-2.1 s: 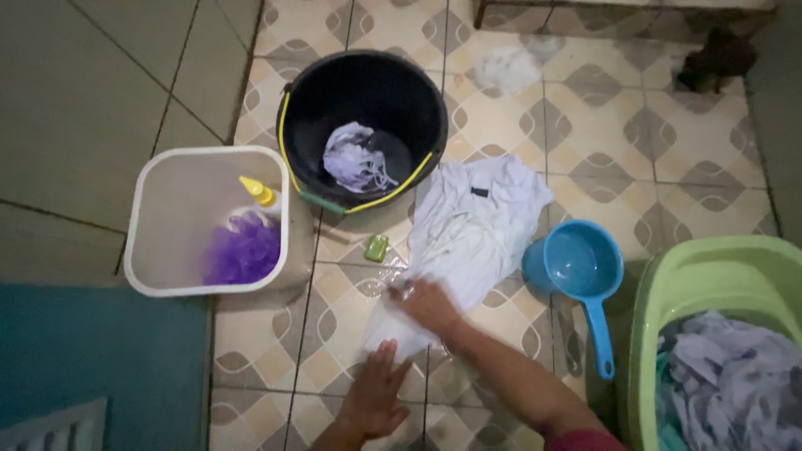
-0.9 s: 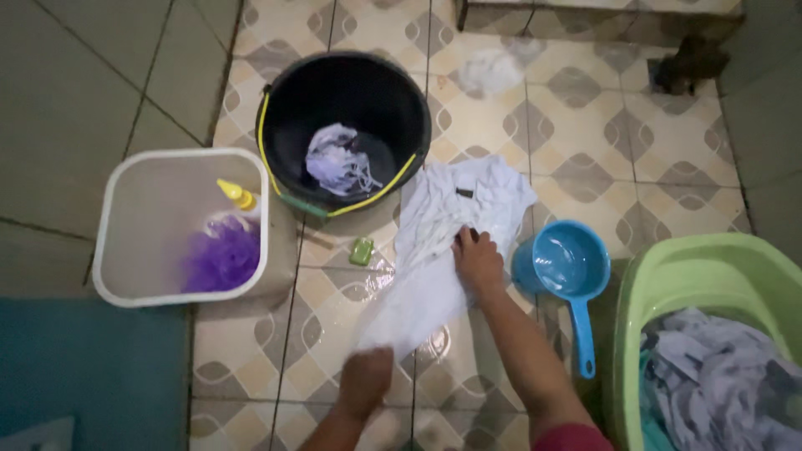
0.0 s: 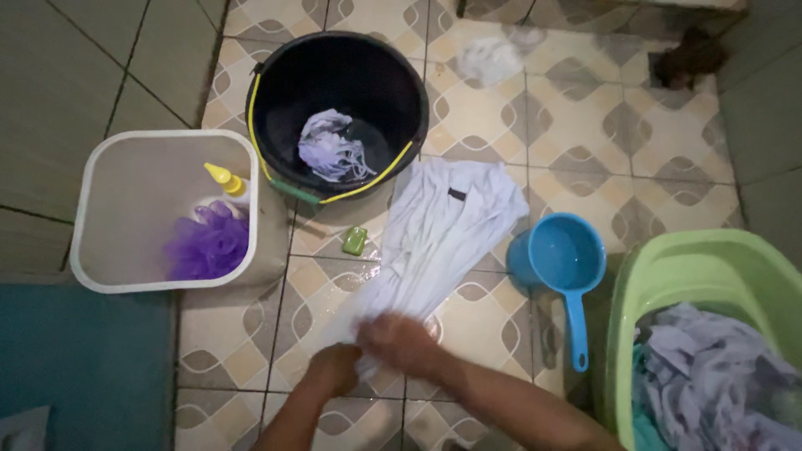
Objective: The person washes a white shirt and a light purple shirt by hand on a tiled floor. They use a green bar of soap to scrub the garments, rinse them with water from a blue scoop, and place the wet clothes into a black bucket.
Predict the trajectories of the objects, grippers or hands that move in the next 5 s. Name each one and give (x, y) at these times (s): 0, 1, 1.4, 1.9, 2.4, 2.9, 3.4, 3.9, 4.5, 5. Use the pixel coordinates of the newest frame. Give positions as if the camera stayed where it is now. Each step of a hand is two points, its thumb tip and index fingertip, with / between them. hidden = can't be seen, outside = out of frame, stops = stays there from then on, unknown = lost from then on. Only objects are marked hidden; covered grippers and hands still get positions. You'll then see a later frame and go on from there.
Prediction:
white shirt: (429, 253) (416, 267) (413, 274) (415, 268) (415, 271) (411, 282) (418, 291) (417, 296) (419, 296) (494, 222)
black scrub brush: (368, 327) (439, 245) (453, 223) (393, 276) (376, 299) (412, 254) (462, 225) (462, 220) (457, 259) (546, 286)
left hand: (348, 371)/(355, 365) (385, 302)/(387, 315) (382, 316)/(389, 318) (387, 323)/(391, 326) (386, 329)/(388, 332) (386, 334)/(387, 338) (390, 333)/(389, 341) (390, 337)/(389, 344) (381, 320)/(382, 327) (472, 174)/(478, 179)
right hand: (379, 333)/(369, 316) (432, 263)/(438, 246) (444, 239)/(450, 222) (408, 273)/(403, 259) (395, 286)/(391, 275) (405, 276)/(409, 259) (438, 239)/(437, 231) (439, 233)/(442, 225) (453, 264)/(454, 242) (520, 297)/(535, 271)

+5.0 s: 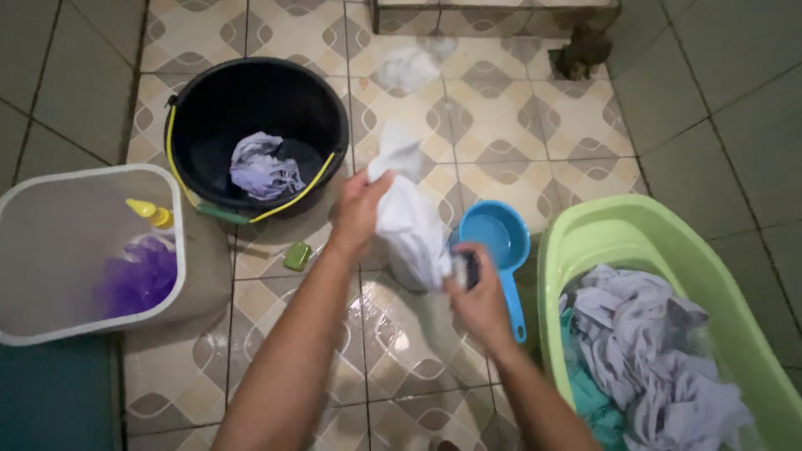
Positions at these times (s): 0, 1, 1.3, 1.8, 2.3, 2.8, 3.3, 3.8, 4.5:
white shirt: (411, 219) (366, 287) (379, 286) (385, 287) (377, 282) (378, 292) (389, 287) (392, 293) (376, 329)
black scrub brush: (466, 269) (422, 236) (419, 185) (343, 307) (330, 291) (318, 330) (408, 256) (422, 275) (359, 282)
left hand: (384, 178)/(392, 182) (355, 369)/(355, 371) (336, 365)/(333, 355) (348, 380)/(348, 354) (337, 384)/(331, 355) (333, 398)/(330, 366) (363, 270)/(355, 275) (366, 266)/(366, 267) (347, 352)/(350, 349)
right hand: (445, 283)/(455, 258) (414, 221)/(432, 207) (394, 188)/(408, 175) (347, 320)/(344, 301) (337, 284)/(334, 274) (345, 283)/(343, 275) (396, 254)/(402, 236) (423, 259)/(418, 252) (359, 286)/(358, 269)

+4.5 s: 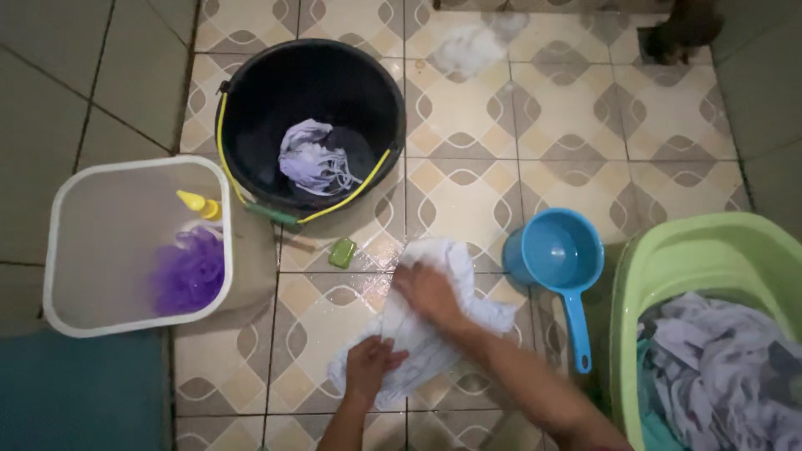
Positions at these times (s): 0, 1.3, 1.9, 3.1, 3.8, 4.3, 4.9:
white shirt: (420, 326) (434, 316) (421, 330) (438, 230) (431, 231) (412, 232) (411, 250)
black scrub brush: (407, 276) (385, 310) (457, 251) (535, 184) (406, 285) (386, 256) (445, 221)
left hand: (387, 344)/(390, 340) (388, 341)/(392, 341) (386, 335)/(390, 341) (396, 151)/(411, 142) (380, 332)/(384, 323) (351, 337)/(353, 330) (341, 323)/(349, 346)
right hand: (406, 280)/(407, 261) (406, 282)/(404, 272) (437, 264)/(438, 249) (499, 201)/(536, 161) (409, 299)/(407, 276) (392, 265)/(385, 259) (364, 235)/(360, 219)

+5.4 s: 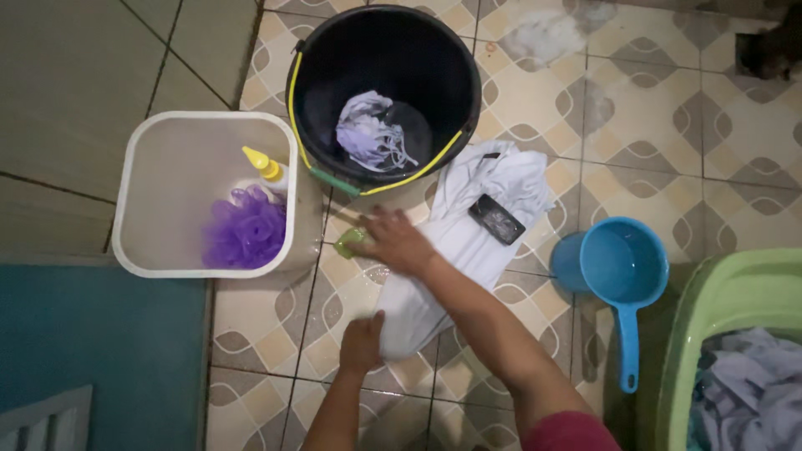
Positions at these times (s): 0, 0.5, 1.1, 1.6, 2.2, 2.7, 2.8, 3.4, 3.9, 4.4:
black scrub brush: (496, 218) (496, 218) (496, 218) (496, 218) (496, 218) (496, 218) (496, 218) (498, 227) (417, 285) (455, 272)
green bar of soap: (351, 242) (393, 243) (440, 244) (402, 303) (485, 252) (353, 221) (338, 209) hidden hidden hidden
left hand: (381, 334)/(378, 323) (380, 314)/(380, 341) (373, 341)/(372, 318) (379, 324)/(378, 334) (373, 321)/(370, 335) (376, 321)/(377, 332) (375, 321)/(375, 331) (399, 337)/(388, 329) (398, 352)/(387, 335) (389, 358)/(381, 336)
right hand: (371, 250)/(347, 244) (345, 262)/(337, 257) (423, 257)/(423, 249) (418, 279)/(416, 268) (458, 257)/(468, 254) (478, 226)/(471, 227) (580, 226)/(570, 229) (479, 245)/(479, 222) (427, 302)/(416, 293) (446, 285)/(435, 272)

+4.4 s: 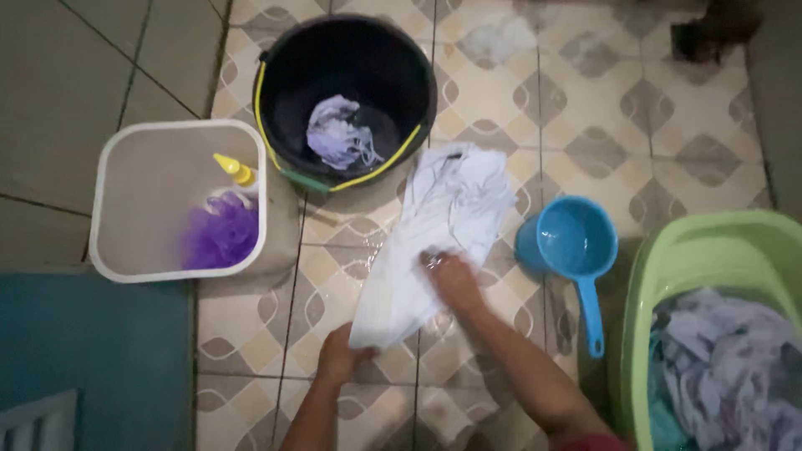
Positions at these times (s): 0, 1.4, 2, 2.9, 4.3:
white shirt: (435, 242) (434, 247) (433, 255) (436, 261) (447, 254)
black scrub brush: (435, 261) (445, 215) (429, 218) (453, 215) (468, 215)
left hand: (376, 348)/(368, 328) (361, 348)/(363, 340) (363, 339)/(362, 339) (361, 342)/(356, 340) (382, 345)/(381, 338)
right hand: (427, 273)/(417, 262) (421, 236)/(422, 225) (415, 230)/(420, 225) (435, 237)/(438, 224) (455, 221)/(464, 201)

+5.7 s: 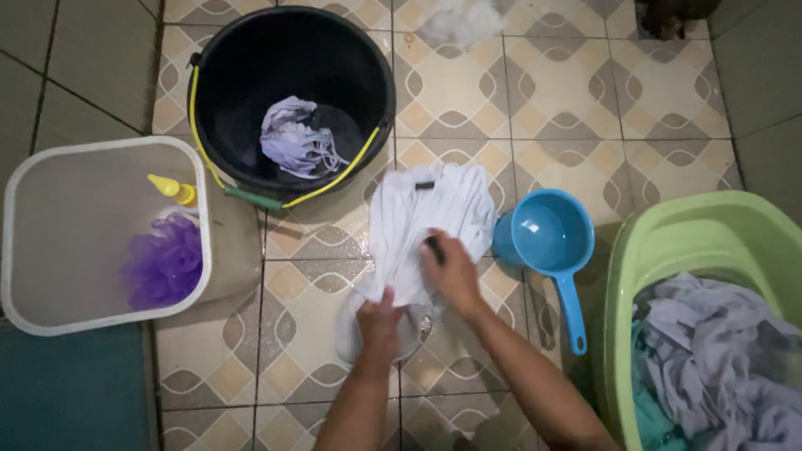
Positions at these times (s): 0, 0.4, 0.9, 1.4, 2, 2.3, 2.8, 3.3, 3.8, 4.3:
white shirt: (417, 251) (396, 286) (381, 294) (378, 302) (375, 295) (382, 303) (387, 298) (382, 303) (383, 307) (385, 296)
black scrub brush: (435, 248) (423, 206) (399, 226) (365, 258) (344, 287) (346, 289) (350, 337) (391, 298) (432, 251) (429, 229)
left hand: (402, 305)/(391, 286) (358, 329)/(358, 334) (348, 332)/(346, 347) (341, 336)/(340, 347) (348, 344)/(335, 358) (347, 343)/(345, 356) (340, 342)/(340, 352) (330, 339)/(329, 349) (300, 338)/(311, 334) (313, 337)/(325, 335)
right hand: (419, 260)/(424, 248) (399, 237)/(404, 223) (390, 244)/(392, 234) (366, 262)/(368, 254) (354, 274)/(343, 265) (357, 268)/(356, 258) (367, 316)/(358, 303) (389, 315)/(379, 304) (413, 272)/(410, 260) (403, 259)/(407, 245)

